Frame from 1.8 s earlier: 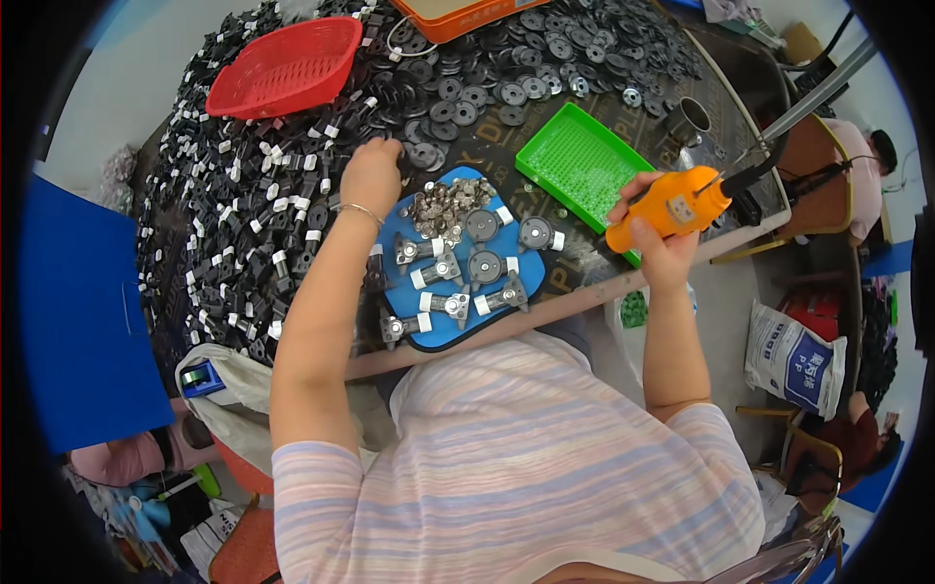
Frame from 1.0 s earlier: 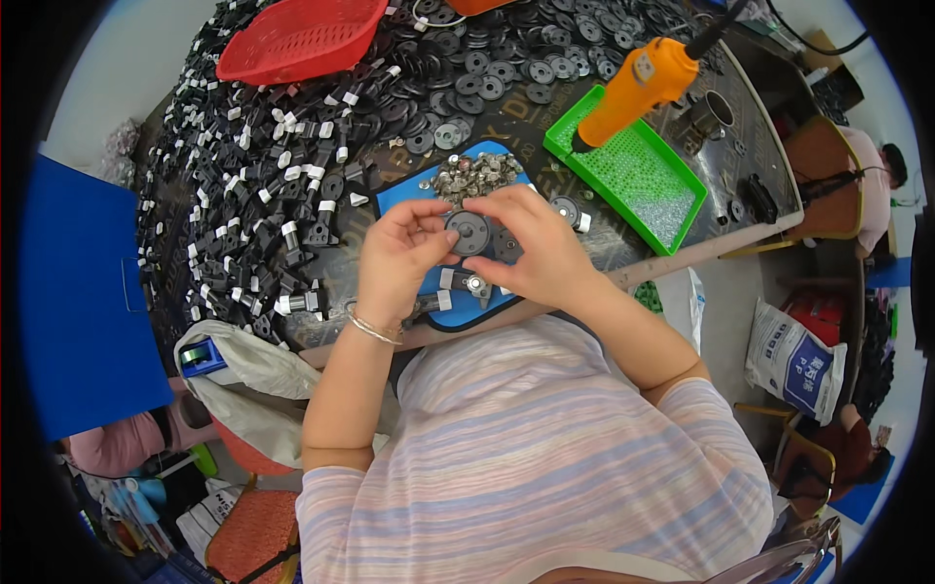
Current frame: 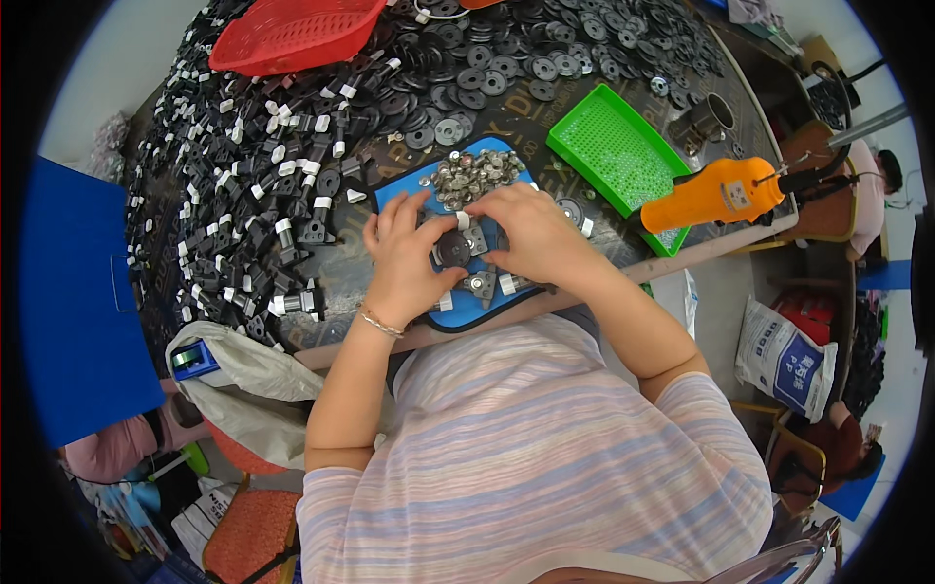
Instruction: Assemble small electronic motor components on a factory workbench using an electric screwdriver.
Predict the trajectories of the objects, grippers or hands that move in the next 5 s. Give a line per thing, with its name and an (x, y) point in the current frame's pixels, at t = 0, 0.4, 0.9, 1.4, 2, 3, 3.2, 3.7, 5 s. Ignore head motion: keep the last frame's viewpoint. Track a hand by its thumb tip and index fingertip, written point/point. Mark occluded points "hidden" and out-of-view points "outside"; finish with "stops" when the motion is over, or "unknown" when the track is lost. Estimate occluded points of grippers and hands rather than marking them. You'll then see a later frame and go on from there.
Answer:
dark gray plastic disc: hidden hidden hidden (447, 129) (428, 219) (431, 218) (431, 219) (446, 202) (420, 215)
left hand: (455, 273)/(453, 229) (463, 266)/(454, 230) (473, 263)/(459, 234) (461, 256)/(437, 217) (418, 254)/(403, 206) (402, 254)/(381, 210) (403, 254)/(382, 211) (419, 256)/(403, 213) (426, 248)/(405, 211)
right hand: (493, 256)/(475, 212) (502, 245)/(482, 202) (494, 192)/(475, 161) (456, 141)/(456, 116) (462, 211)/(453, 215) (444, 237)/(435, 197) (444, 241)/(431, 201) (468, 212)/(441, 184) (437, 232)/(429, 196)

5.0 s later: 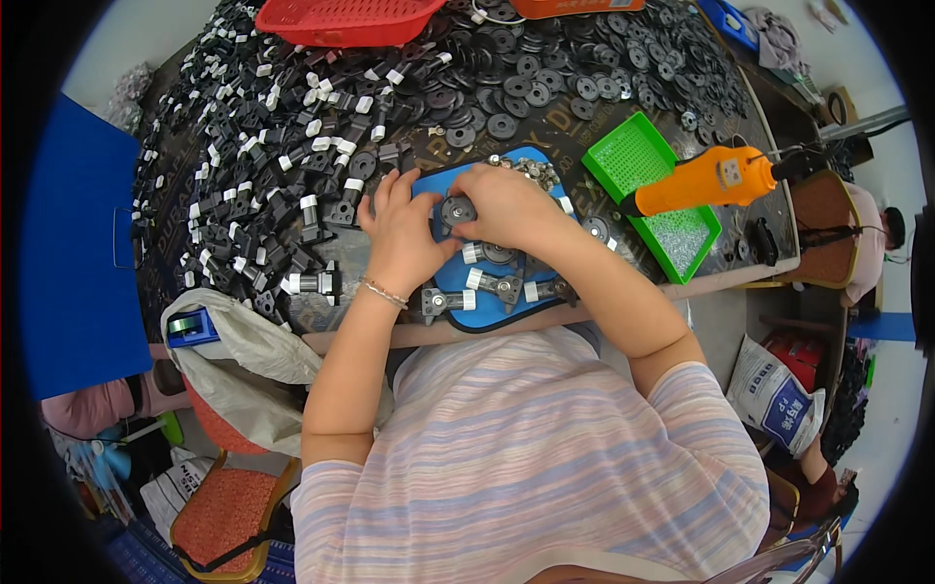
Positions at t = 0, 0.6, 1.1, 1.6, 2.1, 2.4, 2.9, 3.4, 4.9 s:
dark gray plastic disc: hidden hidden (501, 127) (438, 207) (418, 246) stops
left hand: (452, 246)/(436, 206) (448, 252)/(431, 208) (426, 254)/(405, 213) (395, 216)/(389, 198) (411, 269)/(399, 236) (412, 261)/(404, 230) (408, 251)/(407, 228) (401, 251)/(399, 229) (473, 314)/(462, 308)
right hand: (465, 231)/(462, 195) (471, 228)/(464, 195) (500, 142)/(519, 117) (445, 210)/(439, 196) (437, 268)/(425, 246) (440, 255)/(431, 242) (444, 253)/(436, 245) (454, 175)/(459, 158) (494, 248)/(488, 216)

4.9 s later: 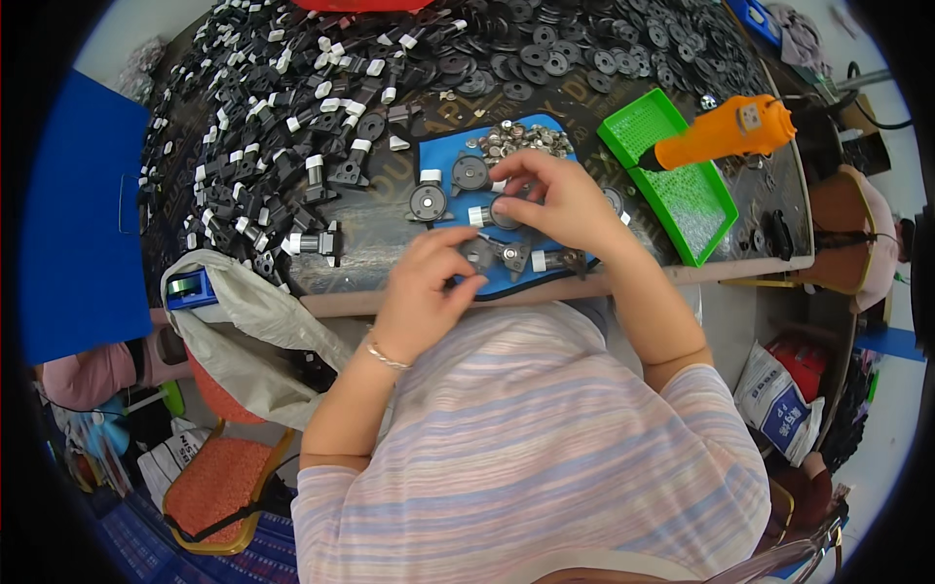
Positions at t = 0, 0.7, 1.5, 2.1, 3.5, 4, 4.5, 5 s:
orange electric screwdriver: (725, 131) (725, 131) (774, 161) (746, 146) (639, 222) (746, 165) (750, 155) (747, 154)
dark gray plastic disc: (476, 254) (509, 254) stops
left hand: (476, 282)/(465, 274) (507, 283)/(507, 267) (509, 280)/(487, 242) (512, 283)/(486, 242) (516, 277)/(497, 242) (518, 281)/(500, 240) (501, 238)/(486, 196) (500, 236)/(490, 197)
right hand: (500, 212)/(495, 180) (726, 265)/(800, 277) (745, 141)/(758, 119) (713, 122)/(726, 119) (536, 253)/(548, 211) (721, 163)/(722, 131) (718, 133)/(732, 125) (714, 136)/(726, 128)

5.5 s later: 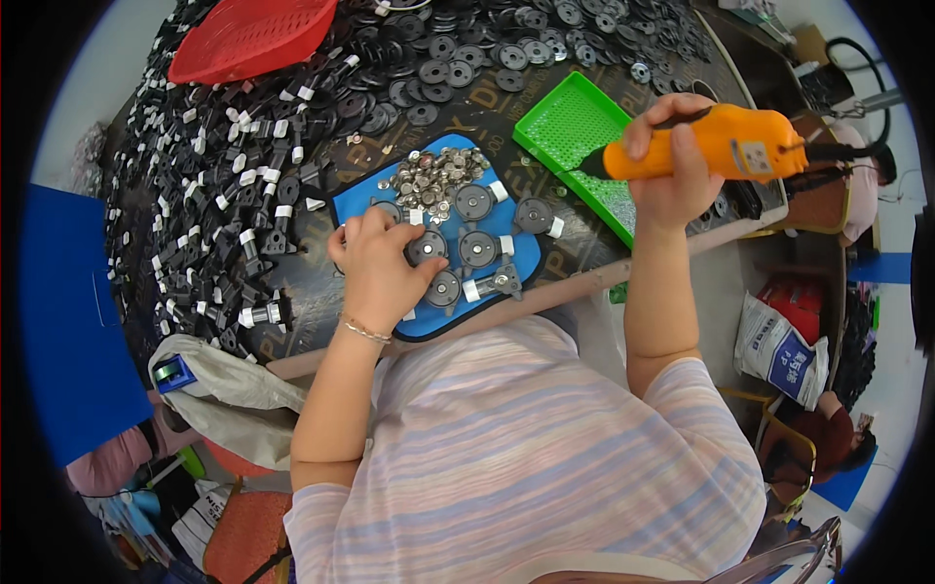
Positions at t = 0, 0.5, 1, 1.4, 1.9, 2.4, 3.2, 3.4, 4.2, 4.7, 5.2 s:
orange electric screwdriver: (704, 146) (496, 162) (455, 174) (678, 114) (658, 112) (672, 114) (415, 133) (406, 138) (656, 105) (645, 100) (635, 107)
left hand: (438, 267)/(417, 235) (443, 262)/(423, 234) (442, 255)/(424, 230) (439, 263)/(421, 233) (435, 267)/(417, 231) (423, 261)/(386, 199) (405, 235)/(391, 201) (405, 237)/(392, 204) (394, 237)/(381, 199) (395, 237)/(379, 198) (374, 271)/(343, 223)
right hand: (665, 131)/(677, 107) (420, 207)/(429, 166) (405, 244)/(396, 198) (619, 99)/(642, 80) (614, 99)/(630, 86) (631, 99)/(647, 86) (354, 174)/(356, 139) (348, 187)/(350, 153) (614, 89)/(630, 78) (600, 89)/(614, 77) (580, 99)/(587, 66)

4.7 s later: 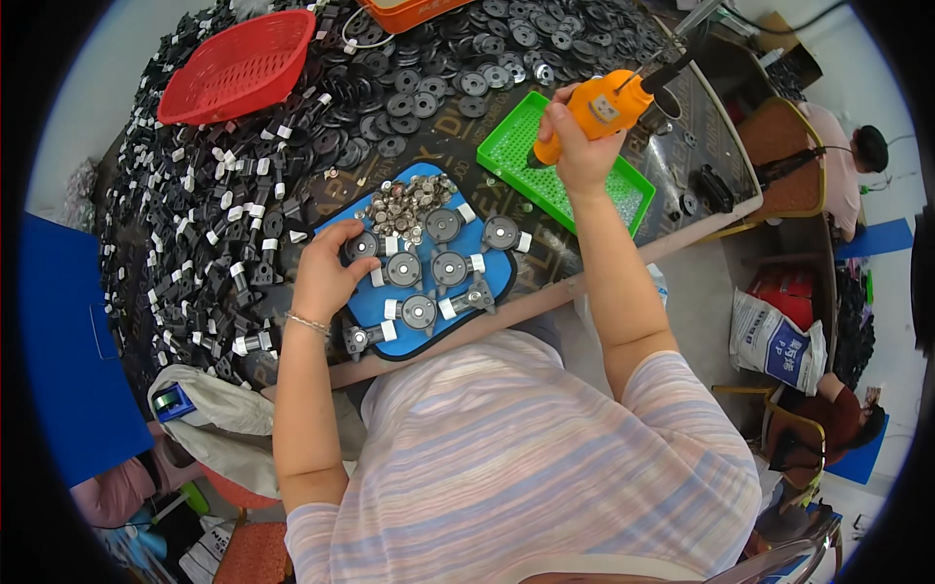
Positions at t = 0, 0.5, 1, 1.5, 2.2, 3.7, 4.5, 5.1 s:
orange electric screwdriver: (595, 111) (570, 118) (309, 210) (286, 215) (627, 151) (637, 176) (639, 154) (640, 141)
left hand: (375, 265)/(358, 229) (356, 298)/(325, 254) (363, 293)/(337, 270) (363, 294)/(341, 268) (338, 225)/(325, 202) (364, 352)/(349, 318) (383, 354)/(357, 320) (375, 346)/(352, 317)
right hand: (550, 106)/(562, 93) (520, 118)/(525, 87) (274, 265)/(264, 229) (264, 278)/(253, 237) (603, 143)/(608, 115) (621, 168)/(621, 136) unknown

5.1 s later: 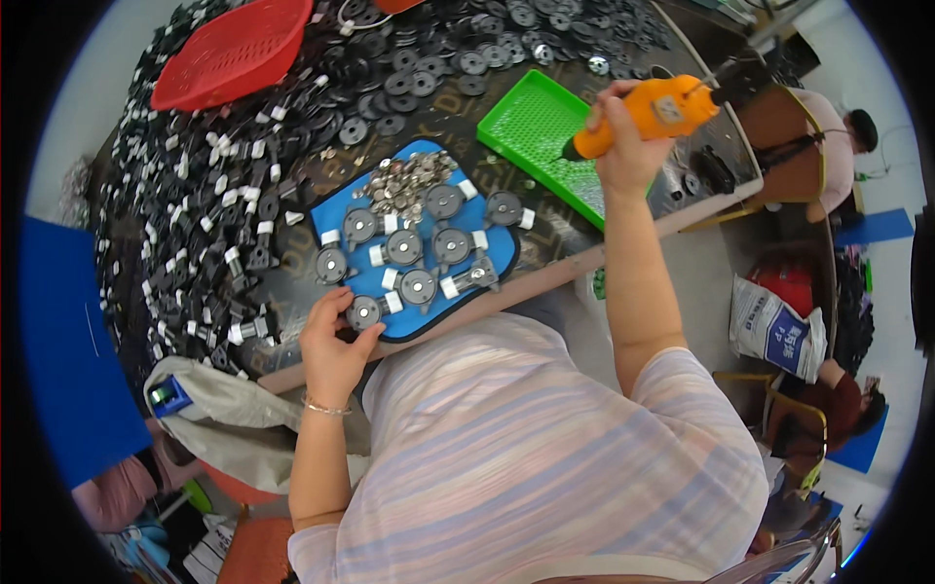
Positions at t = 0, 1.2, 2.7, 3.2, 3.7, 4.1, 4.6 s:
orange electric screwdriver: (646, 114) (541, 205) (654, 153) (695, 160) (671, 147) (664, 142) (673, 153)
left hand: (376, 329)/(352, 299) (390, 319)/(369, 285) (284, 259)/(246, 253) (277, 276)/(247, 264) (396, 313)/(377, 273) (425, 317)/(415, 285) (279, 251)/(264, 237)
right hand: (607, 100)/(620, 87) (495, 236)/(481, 182) (650, 148)/(640, 116) (674, 147)/(681, 127) (641, 135)/(653, 116) (631, 130)/(645, 112) (646, 141)/(656, 122)

